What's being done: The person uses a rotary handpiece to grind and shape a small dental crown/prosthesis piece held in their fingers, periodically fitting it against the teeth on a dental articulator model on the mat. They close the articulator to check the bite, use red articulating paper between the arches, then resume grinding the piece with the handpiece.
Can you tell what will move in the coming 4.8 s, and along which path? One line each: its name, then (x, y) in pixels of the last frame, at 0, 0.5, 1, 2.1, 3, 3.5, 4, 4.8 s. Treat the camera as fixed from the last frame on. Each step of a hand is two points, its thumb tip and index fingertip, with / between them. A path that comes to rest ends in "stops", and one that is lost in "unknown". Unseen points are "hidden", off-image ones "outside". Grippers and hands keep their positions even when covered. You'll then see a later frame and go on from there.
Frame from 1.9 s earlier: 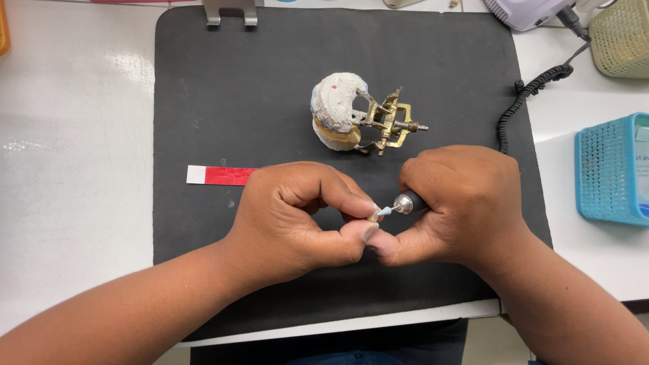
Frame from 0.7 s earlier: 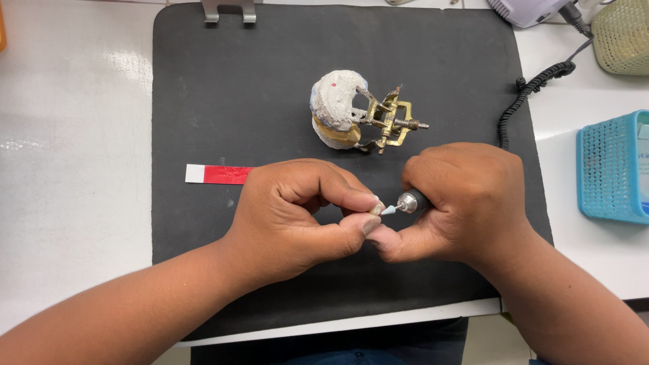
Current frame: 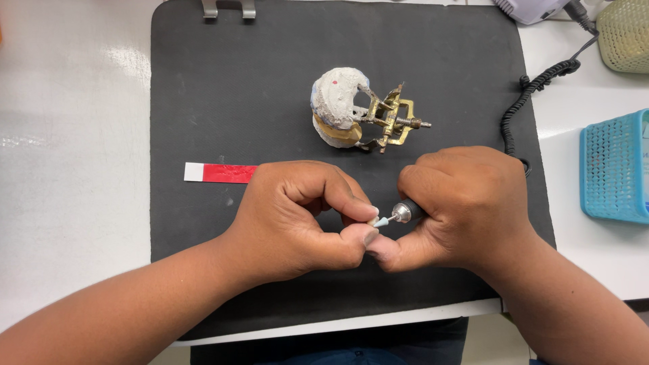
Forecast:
rotary dental handpiece: (406, 212) (404, 208) (410, 205) (444, 227) (456, 188) (420, 199) (410, 204) (408, 206)
small ivory dental crown: (373, 221) (371, 218) (376, 214) (384, 203) (387, 174) (377, 218) (372, 221) (372, 221)
left hand: (368, 237)/(360, 222) (368, 235)/(357, 221) (369, 226)/(368, 217) (368, 205)/(378, 200) (379, 185)/(386, 172) (370, 229)/(371, 215) (366, 235)/(365, 220) (366, 234)/(365, 220)
right hand: (353, 240)/(430, 212) (355, 238)/(430, 210) (359, 234)/(430, 203) (383, 210)/(387, 182) (400, 181)/(405, 152) (368, 223)/(433, 191) (363, 232)/(438, 201) (360, 232)/(437, 203)

